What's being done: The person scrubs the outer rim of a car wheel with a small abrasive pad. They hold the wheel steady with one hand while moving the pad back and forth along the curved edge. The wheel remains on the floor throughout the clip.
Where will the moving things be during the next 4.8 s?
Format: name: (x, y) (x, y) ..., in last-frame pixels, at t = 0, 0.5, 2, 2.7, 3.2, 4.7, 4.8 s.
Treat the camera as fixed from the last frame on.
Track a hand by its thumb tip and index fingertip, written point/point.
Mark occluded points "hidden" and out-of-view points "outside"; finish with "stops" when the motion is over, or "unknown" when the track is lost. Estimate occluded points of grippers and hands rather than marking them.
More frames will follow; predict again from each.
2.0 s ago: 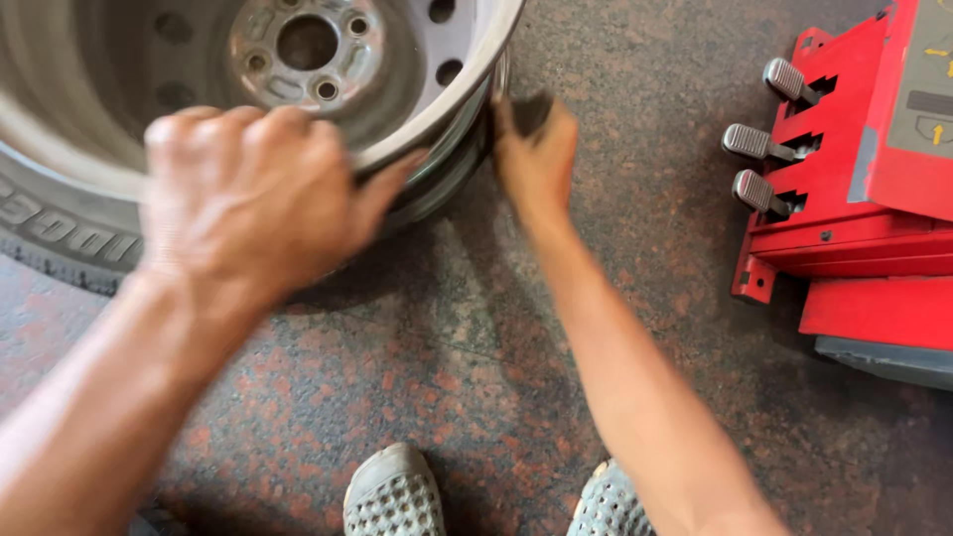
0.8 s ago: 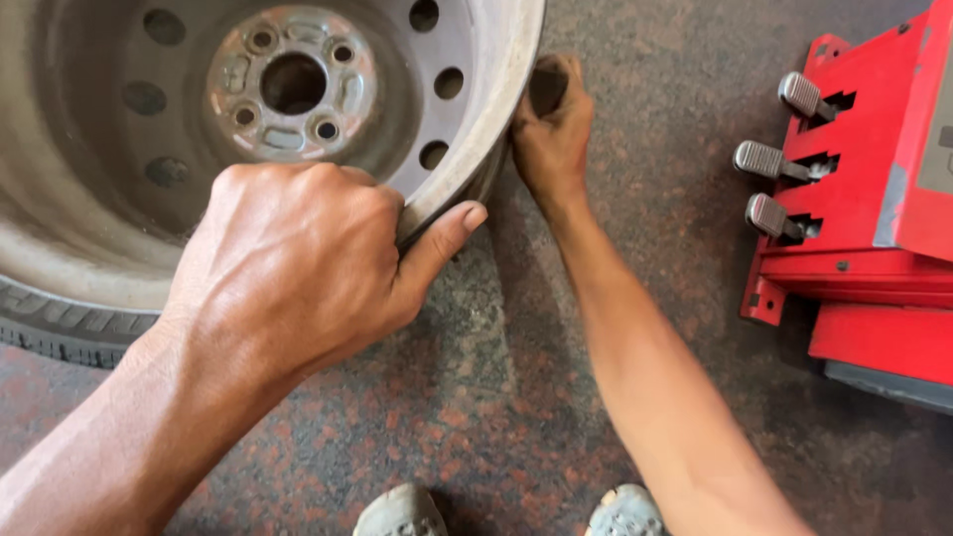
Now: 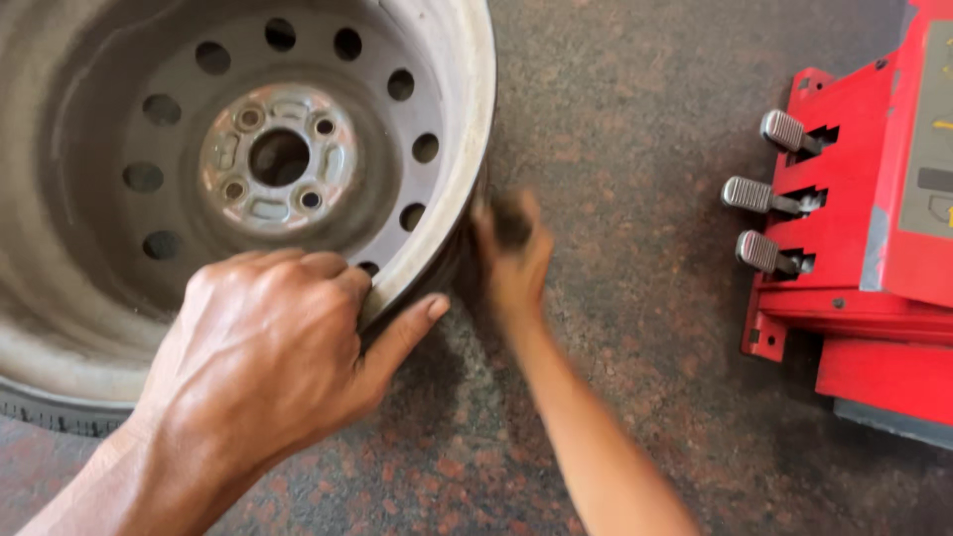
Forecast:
small dark abrasive pad: (511, 226) (515, 149) (518, 133) (519, 132) (480, 243) (489, 188) (497, 124)
gray steel car wheel rim: (250, 158) (260, 163) (246, 178) (243, 172) (223, 137) (232, 132) (232, 138)
left hand: (420, 318)/(326, 348) (424, 318)/(320, 343) (448, 303)/(320, 321) (415, 279)/(311, 349) (459, 181)/(364, 268) (433, 203)/(344, 288) (448, 188)/(348, 275)
right hand: (479, 180)/(489, 178) (480, 148)/(485, 142) (477, 159)/(493, 167) (477, 147)/(485, 161) (455, 193)/(462, 217) (458, 172)/(496, 163) (465, 139)/(498, 128)

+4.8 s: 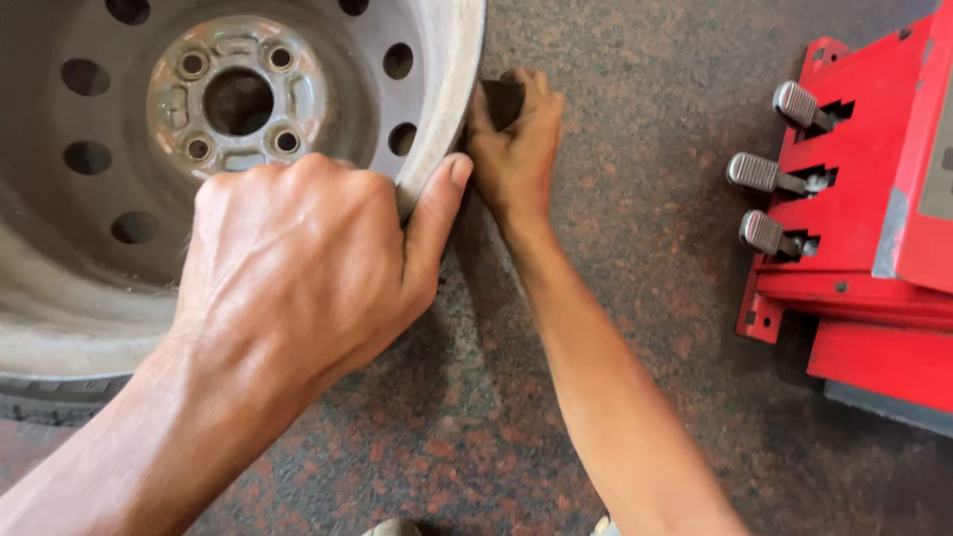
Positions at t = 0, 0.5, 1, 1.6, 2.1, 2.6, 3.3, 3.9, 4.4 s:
small dark abrasive pad: (503, 103) (494, 204) (488, 20) (504, 92) (504, 121) (507, 96) (511, 56) (509, 143) (519, 100)
gray steel car wheel rim: (213, 110) (205, 91) (208, 91) (205, 99) (204, 105) (195, 99) (204, 106) (204, 105) (210, 116)
left hand: (458, 172)/(347, 267) (453, 198)/(347, 288) (449, 190)/(348, 286) (443, 199)/(347, 303) (452, 178)/(349, 279) (461, 178)/(356, 289) (461, 183)/(359, 287) (461, 193)/(365, 294) (469, 173)/(368, 275)
right hand: (468, 118)/(503, 107) (463, 143)/(498, 128) (446, 48)/(466, 19) (464, 107)/(474, 99) (470, 118)/(492, 106) (466, 103)/(485, 97) (468, 83)/(474, 89) (470, 125)/(481, 96) (480, 122)/(480, 127)

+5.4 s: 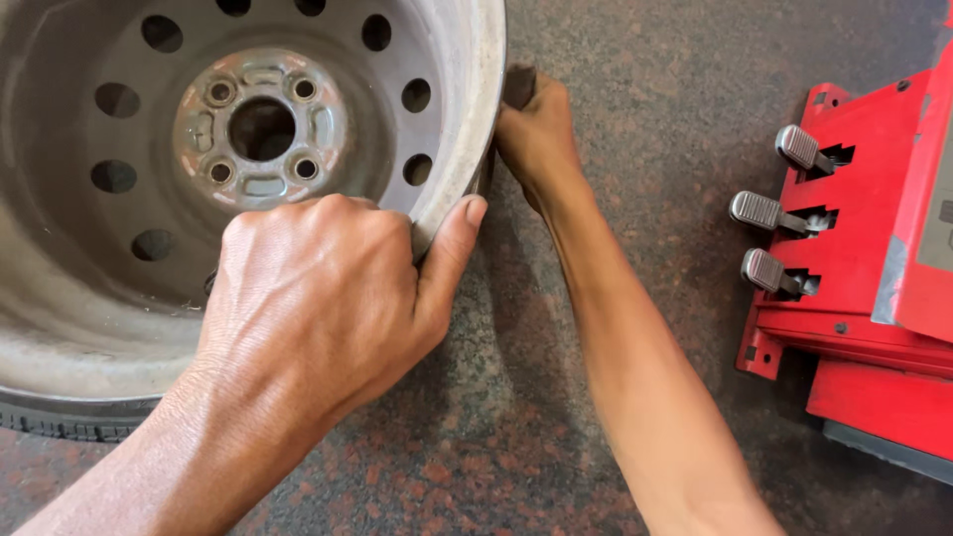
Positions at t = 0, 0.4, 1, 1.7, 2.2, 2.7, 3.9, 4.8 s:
small dark abrasive pad: (518, 86) (519, 114) (510, 202) (569, 226) hidden hidden (517, 249) (513, 195)
gray steel car wheel rim: (235, 134) (232, 133) (222, 150) (250, 152) (258, 156) (269, 153) (262, 176) (271, 181)
left hand: (471, 217)/(363, 316) (478, 220)/(362, 317) (458, 214)/(352, 289) (471, 287)/(370, 333) (454, 296)/(350, 327) (454, 314)/(361, 341) (467, 283)/(364, 302) (503, 245)/(440, 236)
right hand: (482, 115)/(481, 115) (476, 133)/(508, 100) (487, 184)/(492, 198) (561, 240)/(566, 205) (523, 200)/(512, 150) (526, 257)/(517, 149) (481, 307)/(504, 214) (504, 208)/(507, 167)

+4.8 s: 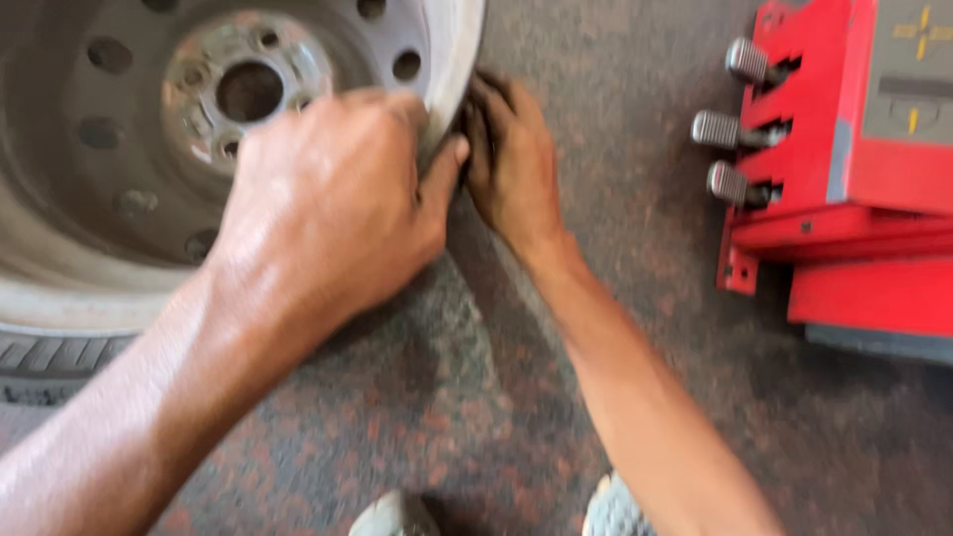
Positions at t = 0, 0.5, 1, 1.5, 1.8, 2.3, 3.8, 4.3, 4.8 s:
small dark abrasive pad: (476, 127) (472, 219) (478, 136) (475, 211) (479, 220) (479, 138) (481, 167) (503, 92) (496, 163)
gray steel car wheel rim: (220, 95) (212, 86) (216, 95) (213, 91) (188, 82) (198, 91) stops
left hand: (461, 147)/(401, 150) (445, 162)/(391, 159) (455, 148)/(399, 149) (453, 156)/(396, 156) (462, 148)/(406, 152) (450, 155)/(396, 160) (438, 155)/(391, 154) (446, 162)/(398, 171) (446, 166)/(399, 163)
right hand: (469, 140)/(466, 98) (462, 203)/(461, 157) (467, 144)/(465, 101) (465, 187)/(465, 142) (468, 182)/(469, 133) (469, 147)/(465, 112) (461, 157)/(468, 159) (458, 104)/(463, 108) (468, 130)/(478, 112)

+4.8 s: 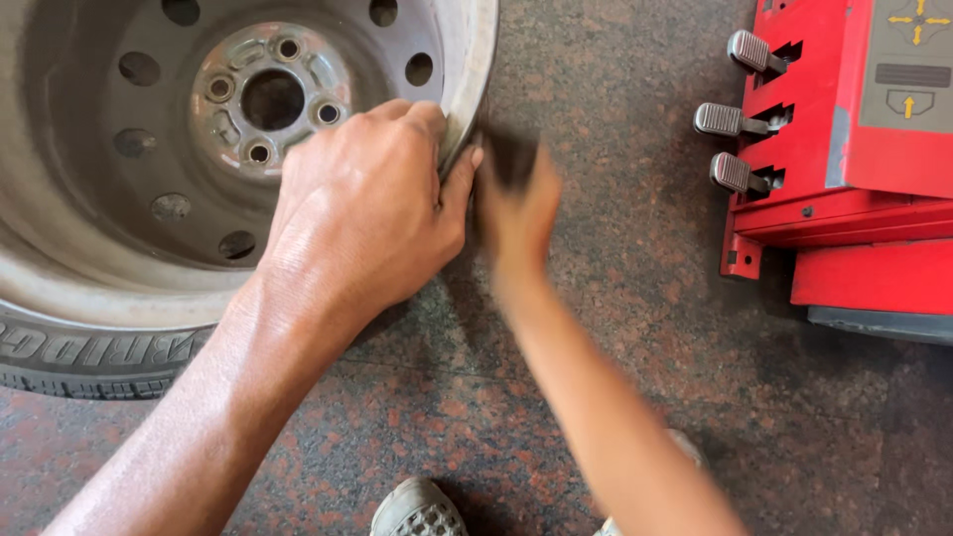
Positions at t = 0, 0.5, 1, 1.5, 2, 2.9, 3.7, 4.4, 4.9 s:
small dark abrasive pad: (511, 156) (515, 110) (511, 158) (511, 102) (500, 167) (506, 120) (532, 94) hidden hidden
left hand: (467, 161)/(422, 159) (461, 156)/(418, 165) (461, 160)/(415, 168) (459, 166)/(410, 177) (458, 167)/(409, 177) (463, 160)/(410, 172) (456, 151)/(410, 164) (455, 154)/(409, 158) (450, 161)/(407, 169)
right hand: (483, 125)/(492, 107) (480, 112)/(490, 104) (479, 137)/(490, 123) (479, 101)/(484, 97) (474, 130)/(484, 114) (476, 107)/(483, 96) (502, 107)/(528, 80) (462, 131)/(463, 77) (475, 172)/(479, 112)

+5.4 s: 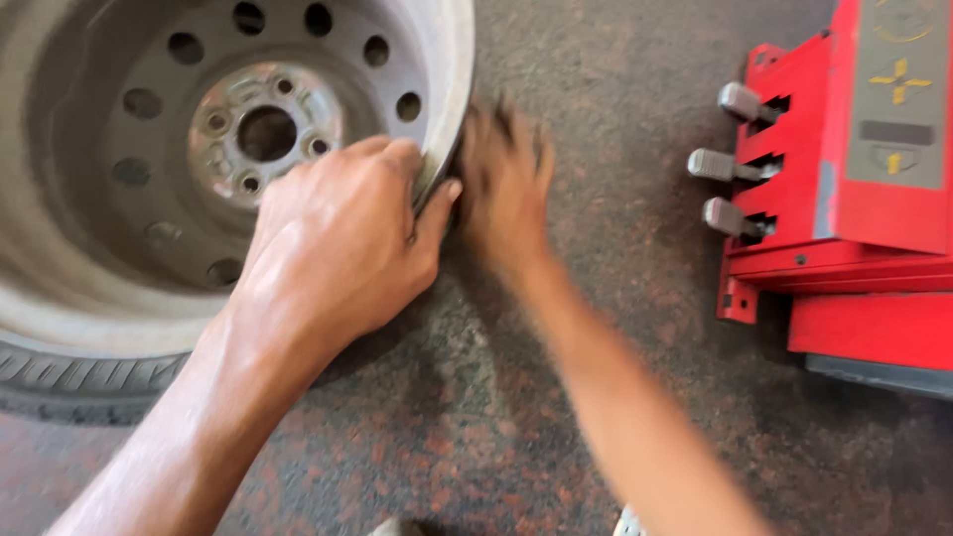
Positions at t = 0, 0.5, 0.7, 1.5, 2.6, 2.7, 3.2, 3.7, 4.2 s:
small dark abrasive pad: hidden hidden hidden (501, 89) (501, 157) (502, 127) (491, 221) (506, 113) (505, 178)
right hand: (458, 178)/(470, 117) (470, 177)/(472, 127) (483, 157)/(469, 114) (480, 89)/(476, 74) (464, 140)/(479, 152) (463, 142)/(487, 148) (469, 169)/(479, 163) (467, 141)/(480, 145) (476, 161)/(486, 150)

